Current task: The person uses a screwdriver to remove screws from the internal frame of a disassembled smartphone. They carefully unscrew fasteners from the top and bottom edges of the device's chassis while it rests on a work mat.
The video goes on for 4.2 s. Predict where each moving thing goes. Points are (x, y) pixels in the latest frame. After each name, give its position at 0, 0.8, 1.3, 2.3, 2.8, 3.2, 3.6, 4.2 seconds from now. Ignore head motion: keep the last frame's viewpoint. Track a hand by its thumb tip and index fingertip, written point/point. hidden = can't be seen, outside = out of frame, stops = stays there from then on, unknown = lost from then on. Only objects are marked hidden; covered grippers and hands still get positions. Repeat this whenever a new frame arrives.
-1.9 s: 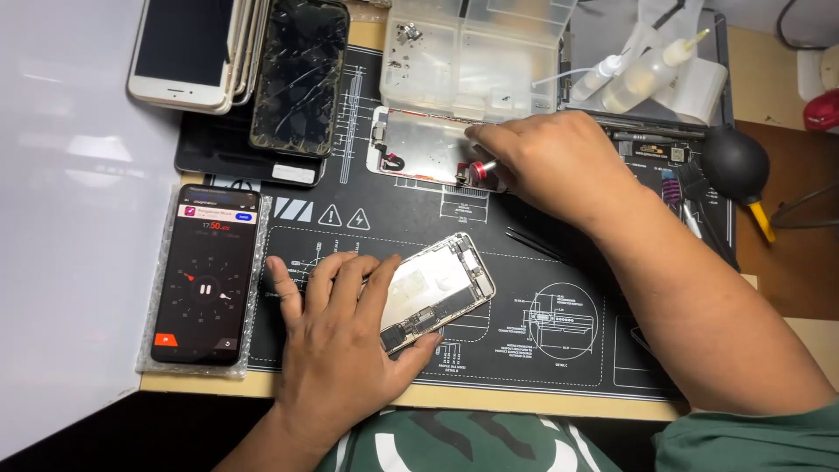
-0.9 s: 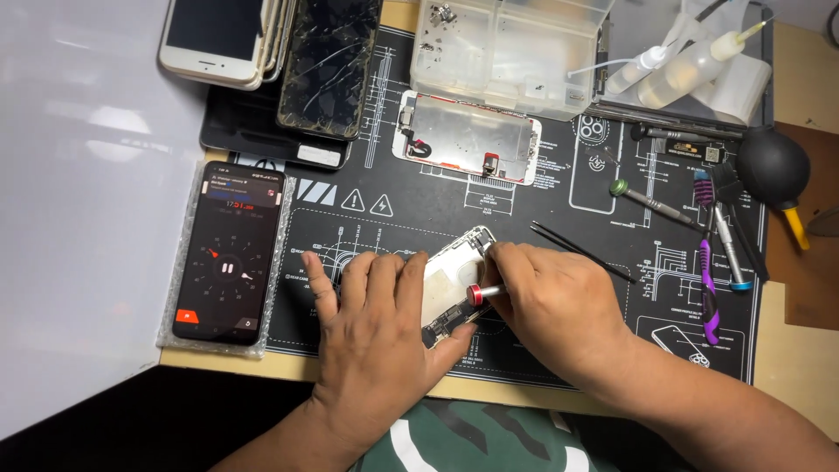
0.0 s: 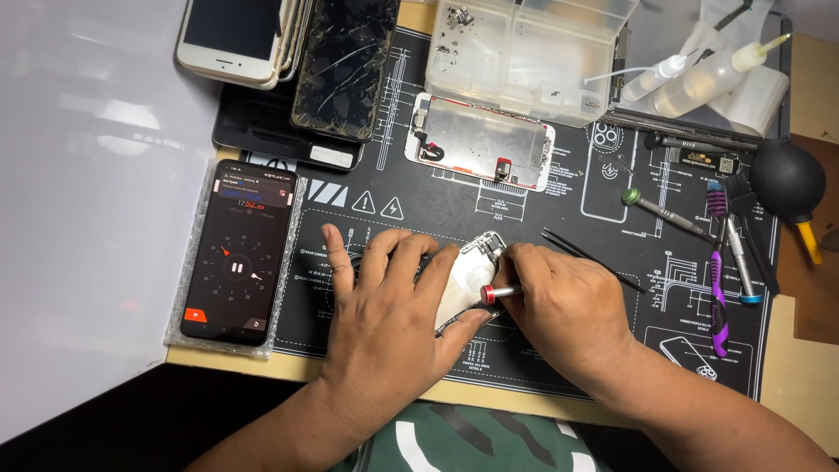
silver screwdriver with red cap: (507, 291) (528, 291) (513, 317) (511, 317) (733, 176) (657, 193) (637, 196) (657, 193)
left hand: (488, 317)/(452, 253) (477, 303)/(467, 267) (464, 299)/(486, 255) (469, 283)/(489, 245) stops
right hand: (519, 260)/(522, 280) (515, 258)/(530, 268) (519, 300)/(496, 263) (516, 303)/(495, 260) (746, 158)/(687, 159) (614, 211)/(618, 205) (603, 214)/(605, 209) (615, 207)/(623, 203)

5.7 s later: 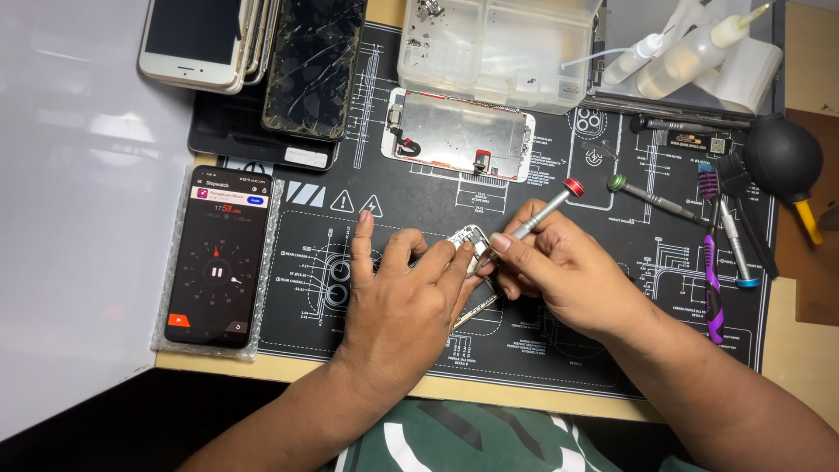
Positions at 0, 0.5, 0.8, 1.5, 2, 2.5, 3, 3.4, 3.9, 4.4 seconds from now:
silver screwdriver with red cap: (528, 226) (530, 227) (529, 228) (554, 217) (542, 226) (540, 226) (540, 229) (538, 235) (538, 241) (514, 254)
right hand: (499, 241)/(510, 246) (497, 241)/(507, 249) (498, 243)/(506, 248) (514, 230)/(525, 238) (505, 237)/(518, 242) (505, 239)/(516, 243) (504, 241)/(514, 245) (504, 245)/(510, 250) (503, 251)/(510, 251) (492, 266)/(503, 259)

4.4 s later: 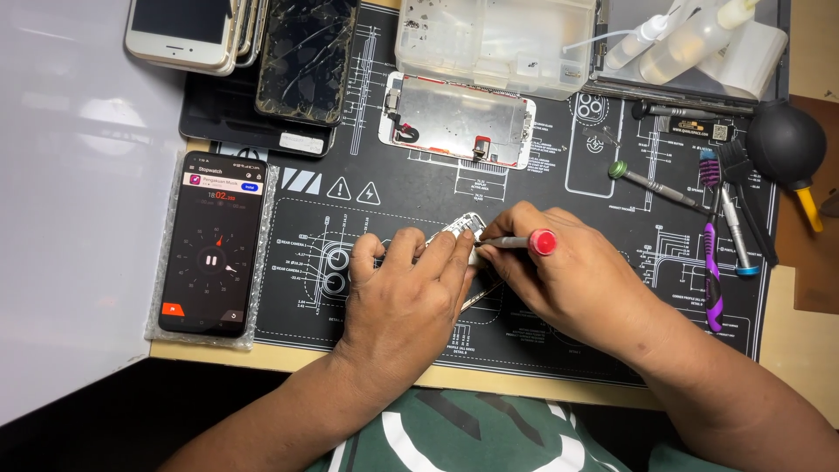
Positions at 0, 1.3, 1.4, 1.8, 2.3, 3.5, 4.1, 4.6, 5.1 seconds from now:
silver screwdriver with red cap: (514, 243) (501, 245) (499, 245) (497, 246) (492, 246) (519, 236) (520, 238) (524, 242) (527, 245)
left hand: (473, 263)/(468, 231) (470, 260)/(466, 232) (469, 259)/(466, 232) (470, 260)/(469, 234) (470, 261)/(467, 231) (470, 265)/(468, 235) (469, 267)/(466, 232) (462, 257)/(455, 262) (465, 262)/(460, 265)
right hand: (491, 255)/(502, 248) (503, 253)/(498, 236) (500, 260)/(496, 235) (506, 250)/(504, 229) (499, 252)/(506, 239) (514, 251)/(540, 211) (515, 253)/(539, 214) (519, 258)/(560, 208) (520, 264)/(568, 215)

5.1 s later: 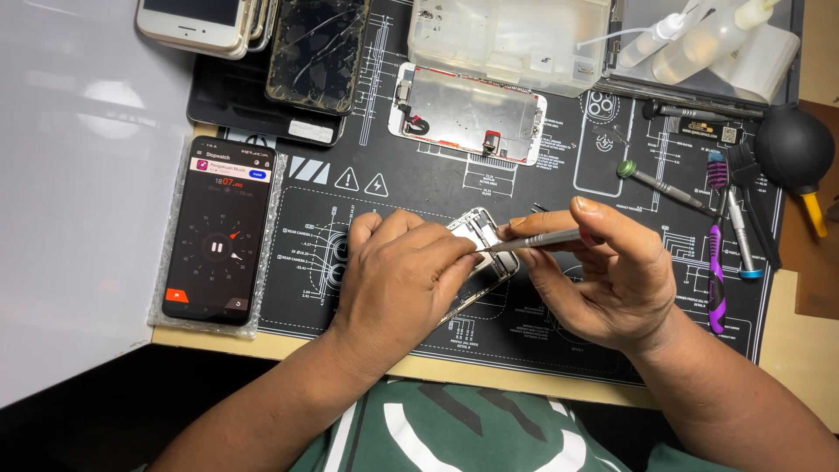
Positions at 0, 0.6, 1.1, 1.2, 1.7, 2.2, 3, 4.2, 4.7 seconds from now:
silver screwdriver with red cap: (540, 240) (543, 238) (643, 140) (637, 102) (533, 105) (537, 107) (546, 164) (579, 167) (570, 213)
open white smartphone chassis: (455, 271) (455, 272) (438, 281) stops
left hand: (473, 256)/(468, 259) (473, 255)/(471, 254) (447, 220)/(456, 210) (430, 191)/(435, 191) (402, 177)/(404, 179) (409, 182)/(404, 167) (444, 187)/(443, 192) (451, 201)/(451, 190) (464, 244)/(467, 247)
right hand: (530, 259)/(584, 209) (536, 254)/(591, 206) (606, 139)/(629, 129) (619, 97)/(632, 104) (494, 127)/(508, 113) (498, 125)/(515, 113) (505, 183)/(518, 165) (529, 189)/(544, 165) (538, 223)/(542, 208)

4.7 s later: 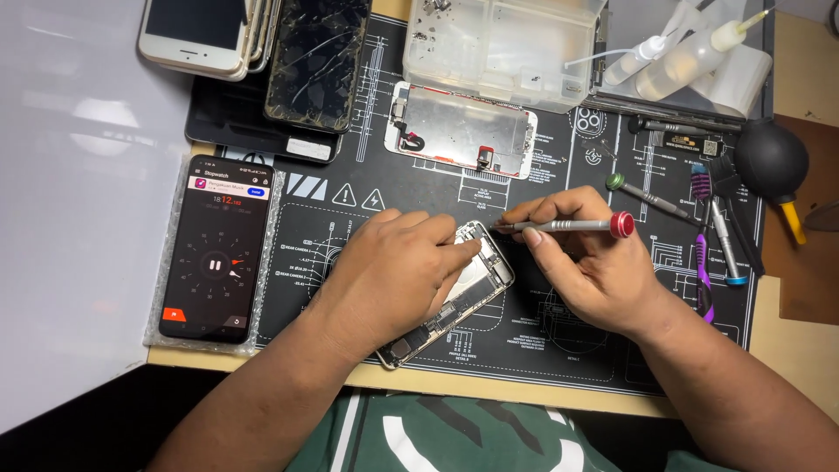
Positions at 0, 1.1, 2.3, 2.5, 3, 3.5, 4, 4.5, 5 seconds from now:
silver screwdriver with red cap: (564, 226) (564, 228) (544, 247) (542, 248) (526, 254) (508, 245) stops
right hand: (533, 235)/(537, 220) (532, 240)/(542, 226) (517, 259)/(520, 248) (515, 259)/(517, 248) (500, 269)/(500, 248) (492, 252)/(526, 234) (521, 245)/(514, 233) (506, 254)/(518, 223) (514, 241)/(515, 219)

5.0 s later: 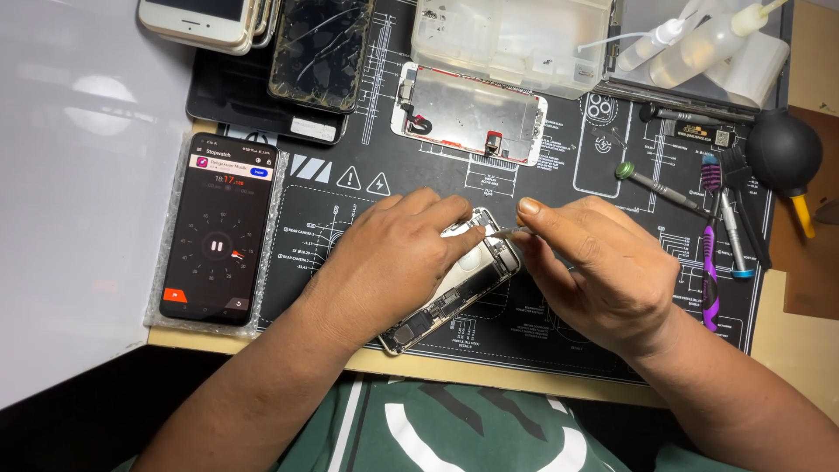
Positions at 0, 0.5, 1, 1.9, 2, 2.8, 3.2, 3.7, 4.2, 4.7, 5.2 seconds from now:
silver screwdriver with red cap: (518, 232) (519, 230) (560, 221) (454, 125) (446, 125) (534, 87) (533, 89) (564, 95) (597, 169) (550, 220) (547, 219)
left hand: (470, 249)/(478, 238) (472, 249)/(475, 240) (463, 247)/(468, 244) (496, 284)/(454, 281) (495, 285)/(454, 279) (488, 280)/(479, 233) (488, 281)/(479, 234) (486, 278)/(478, 233) (479, 266)/(482, 232) (488, 266)/(480, 236) (482, 258)/(482, 232)
right hand: (525, 227)/(528, 204) (525, 232)/(527, 201) (544, 240)/(592, 183) (452, 181)/(426, 113) (450, 181)/(421, 105) (506, 99)/(501, 91) (500, 101)/(497, 93) (524, 108)/(530, 94) (579, 177)/(599, 157) (535, 239)/(550, 210) (530, 236)/(546, 212)

